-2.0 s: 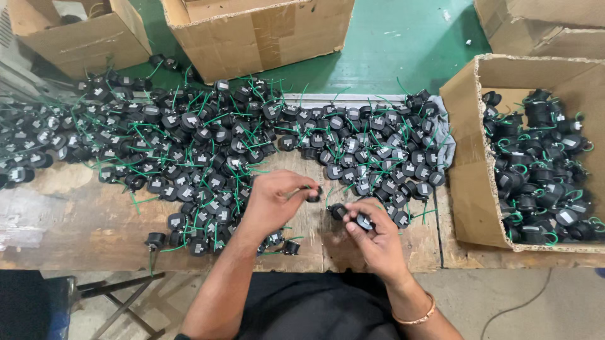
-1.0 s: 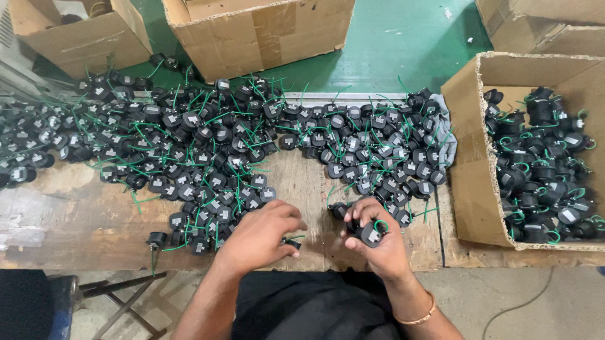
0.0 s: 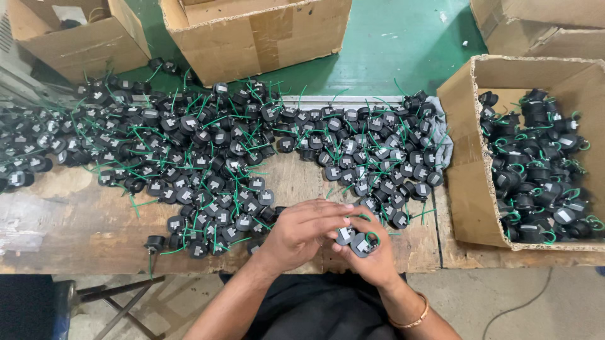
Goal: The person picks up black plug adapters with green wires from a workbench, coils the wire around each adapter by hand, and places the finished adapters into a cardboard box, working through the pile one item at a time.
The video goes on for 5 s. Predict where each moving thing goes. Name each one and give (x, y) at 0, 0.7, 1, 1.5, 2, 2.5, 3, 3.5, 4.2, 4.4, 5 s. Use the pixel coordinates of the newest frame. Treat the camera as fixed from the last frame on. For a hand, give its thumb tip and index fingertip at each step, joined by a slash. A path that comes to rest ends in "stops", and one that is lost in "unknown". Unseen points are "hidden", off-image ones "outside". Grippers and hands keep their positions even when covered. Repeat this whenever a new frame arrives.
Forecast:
black adapter with green wire: (358, 222) (359, 219) (359, 218) (330, 247) (348, 236) (365, 226) hidden hidden hidden hidden hidden
black adapter with green wire: (362, 245) (380, 239) (391, 222) (362, 236) (367, 242) (397, 218) (376, 229) (374, 244) hidden hidden hidden
black adapter with green wire: (344, 234) (362, 226) (382, 206) (350, 222) (359, 224) (392, 203) (370, 213) (376, 227) hidden hidden hidden
black adapter with green wire: hidden (280, 213) (290, 207) (300, 188) (300, 188) (321, 208) (342, 229) (336, 235) hidden hidden hidden
black adapter with green wire: hidden hidden (282, 224) (333, 233) (338, 224) (375, 209) (358, 216) (352, 222) hidden hidden hidden
black adapter with green wire: (290, 249) (290, 249) (290, 249) (290, 249) (290, 249) (290, 249) hidden hidden (293, 244) (294, 222) (333, 241)
left hand: (330, 234)/(344, 220) (280, 223)/(278, 203) (287, 212)/(285, 206) (331, 208)/(336, 202) (341, 221)/(326, 217) (316, 196)/(310, 182) (339, 210)/(348, 204) (344, 226)/(326, 218) (283, 247)/(289, 239) (285, 224)/(292, 216) (334, 230)/(338, 217)
right hand: (337, 249)/(341, 224) (347, 236)/(354, 215) (381, 218)/(377, 193) (339, 238)/(338, 201) (335, 236)/(350, 215) (391, 218)/(387, 195) (354, 234)/(364, 200) (346, 242)/(367, 214) (517, 193)/(589, 179) (521, 187)/(556, 170) (332, 251)/(333, 226)

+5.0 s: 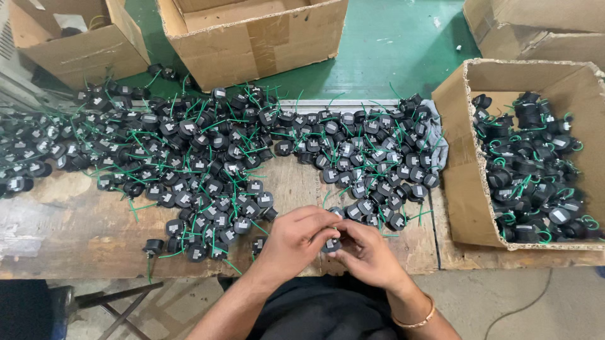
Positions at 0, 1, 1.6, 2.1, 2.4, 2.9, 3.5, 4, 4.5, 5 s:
black adapter with green wire: (331, 244) (334, 243) (368, 231) (356, 239) hidden hidden hidden hidden hidden hidden
left hand: (332, 232)/(336, 219) (325, 229)/(321, 218) (247, 246)/(226, 229) (272, 234)/(234, 203) (290, 226)/(259, 194) (318, 217)/(306, 186) (217, 222)/(183, 207) (274, 210)/(251, 187) (257, 212)/(256, 206) (322, 213)/(329, 206)
right hand: (331, 254)/(331, 229) (336, 253)/(338, 234) (351, 235)/(351, 223) (340, 240)/(340, 234) (329, 246)/(327, 239) (334, 245)/(333, 237) (343, 244)/(343, 238) (346, 240)/(345, 235) (349, 234)/(352, 226) (321, 240)/(321, 210)

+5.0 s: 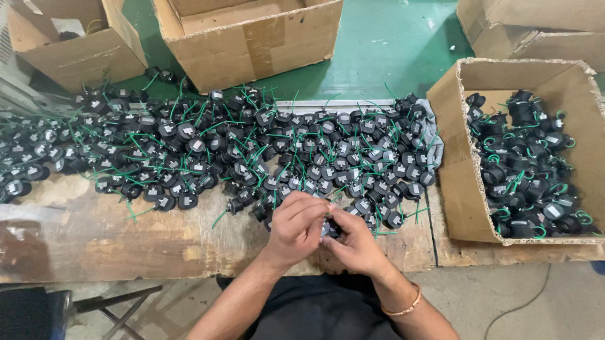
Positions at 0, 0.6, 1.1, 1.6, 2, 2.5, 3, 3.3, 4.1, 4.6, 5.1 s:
black adapter with green wire: (327, 228) (329, 228) (329, 230) (361, 227) (356, 228) (350, 229) (344, 231) (344, 226) (338, 225) hidden hidden
black adapter with green wire: hidden hidden hidden hidden (324, 232) (330, 231) (360, 238) (362, 235) (352, 238) (345, 243) (333, 250)
black adapter with green wire: hidden hidden hidden hidden hidden hidden hidden hidden (321, 221) (329, 232) (320, 241)
left hand: (319, 212)/(327, 206) (317, 226)/(320, 217) (321, 222)/(309, 215) (280, 164)/(283, 161) (322, 209)/(319, 201) (332, 224)/(321, 217) (297, 181)/(292, 166) (280, 169)/(284, 163) (312, 215)/(314, 209) (322, 224)/(321, 219) (324, 239)/(309, 229)
right hand: (320, 240)/(319, 210) (326, 239)/(331, 219) (330, 236)/(332, 216) (345, 227)/(343, 221) (317, 248)/(322, 213) (321, 243)/(329, 219) (332, 246)/(352, 232) (332, 239)/(352, 229) (320, 239)/(326, 212) (323, 247)/(326, 222) (314, 252)/(315, 229)

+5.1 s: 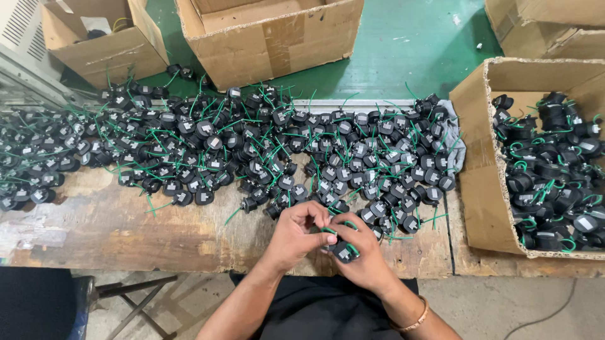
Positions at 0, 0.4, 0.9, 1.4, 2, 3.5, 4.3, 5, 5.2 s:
black adapter with green wire: (345, 251) (373, 241) (388, 231) (389, 230) (391, 226) (402, 217) (380, 227) (388, 240) (494, 216)
black adapter with green wire: (333, 242) (355, 229) (374, 216) (375, 215) (378, 211) (393, 201) (378, 205) (392, 218) (491, 192)
black adapter with green wire: hidden hidden hidden hidden hidden (373, 204) (357, 200) (369, 209) (463, 185)
black adapter with green wire: hidden hidden hidden hidden hidden hidden (344, 216) (353, 224) (447, 200)
left hand: (337, 240)/(322, 229) (277, 166)/(263, 175) (278, 166)/(271, 163) (290, 169)/(299, 154) (307, 177)/(318, 173) (318, 179)/(313, 165) (324, 212)/(332, 203) (350, 217)/(340, 205) (318, 192)/(307, 177)
right hand: (326, 252)/(328, 230) (341, 244)/(345, 223) (369, 230)/(367, 209) (371, 229)/(367, 208) (374, 223)/(370, 203) (390, 213)/(385, 190) (349, 223)/(370, 194) (355, 232)/(385, 204) (461, 207)/(481, 186)

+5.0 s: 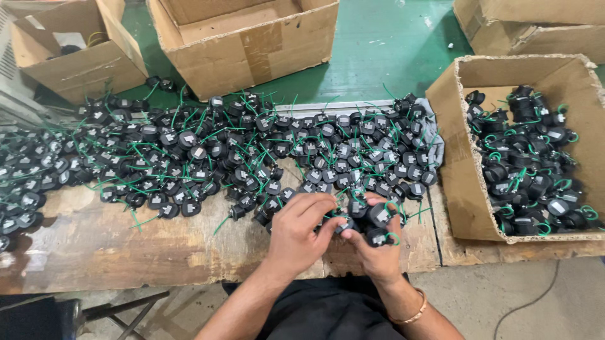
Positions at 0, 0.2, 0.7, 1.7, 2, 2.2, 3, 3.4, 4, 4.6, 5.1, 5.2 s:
black adapter with green wire: (377, 237) (476, 206) hidden hidden hidden hidden hidden hidden hidden hidden hidden hidden
black adapter with green wire: (380, 215) (471, 183) hidden hidden hidden hidden hidden hidden hidden hidden hidden hidden
black adapter with green wire: (357, 208) (445, 179) hidden hidden hidden hidden hidden hidden hidden hidden hidden hidden
black adapter with green wire: (342, 224) (431, 194) hidden hidden hidden hidden hidden hidden hidden hidden hidden hidden
black adapter with green wire: hidden hidden hidden (335, 223) (334, 231) (356, 224) (346, 234) hidden hidden hidden hidden hidden
black adapter with green wire: hidden hidden hidden hidden hidden hidden (332, 234) (329, 240) (359, 220) (352, 224) (346, 228) (348, 226)
black adapter with green wire: hidden hidden hidden hidden hidden hidden hidden hidden (311, 182) (351, 227) (363, 233) (366, 230)
left hand: (338, 217)/(328, 206) (306, 195)/(294, 181) (305, 179)/(293, 154) (332, 222)/(327, 211) (332, 227)/(315, 221) (300, 175)/(292, 174) (327, 217)/(338, 210) (334, 231)/(318, 227) (305, 180)/(315, 178) (339, 231)/(341, 218) (326, 207)/(315, 201) (322, 207)/(314, 198)
right hand: (345, 231)/(372, 202) (444, 200)/(461, 179) (530, 135)/(535, 118) (330, 235)/(326, 216) (330, 239)/(329, 221) (339, 226)/(346, 209) (325, 244)/(325, 225) (324, 251)/(323, 233) (345, 225)/(340, 207) (334, 237)/(341, 217) (335, 237)/(353, 224) (339, 236)/(355, 225)

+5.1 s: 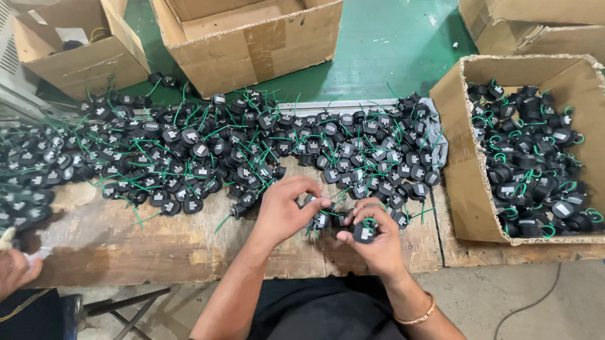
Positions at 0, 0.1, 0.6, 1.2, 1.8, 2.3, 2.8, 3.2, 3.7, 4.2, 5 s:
black adapter with green wire: (364, 232) (367, 230) (370, 229) (351, 239) (374, 230) (380, 219) (369, 230) (368, 236) (365, 257) (352, 272) (391, 260)
black adapter with green wire: hidden (321, 205) (329, 203) (339, 228) (357, 221) (370, 203) (356, 217) (354, 222) (353, 243) (342, 261) (382, 246)
black adapter with green wire: hidden hidden hidden hidden (292, 199) (315, 217) (337, 235) (336, 241) (328, 245) (321, 252) (359, 230)
left hand: (327, 206)/(317, 200) (323, 206)/(316, 197) (321, 196)/(325, 193) (337, 228)/(332, 220) (315, 205)/(305, 182) (316, 203)/(316, 196) (332, 231)/(326, 221) (314, 244)/(305, 236) (284, 252)/(231, 220) (296, 253)/(242, 212) (296, 252)/(241, 217)
right hand: (336, 236)/(355, 224) (340, 236)/(357, 224) (351, 234)/(349, 198) (333, 239)/(338, 215) (349, 232)/(356, 212) (365, 218)/(366, 193) (349, 233)/(349, 208) (347, 238)/(345, 215) (336, 253)/(339, 234) (326, 265)/(330, 249) (362, 241)/(376, 227)

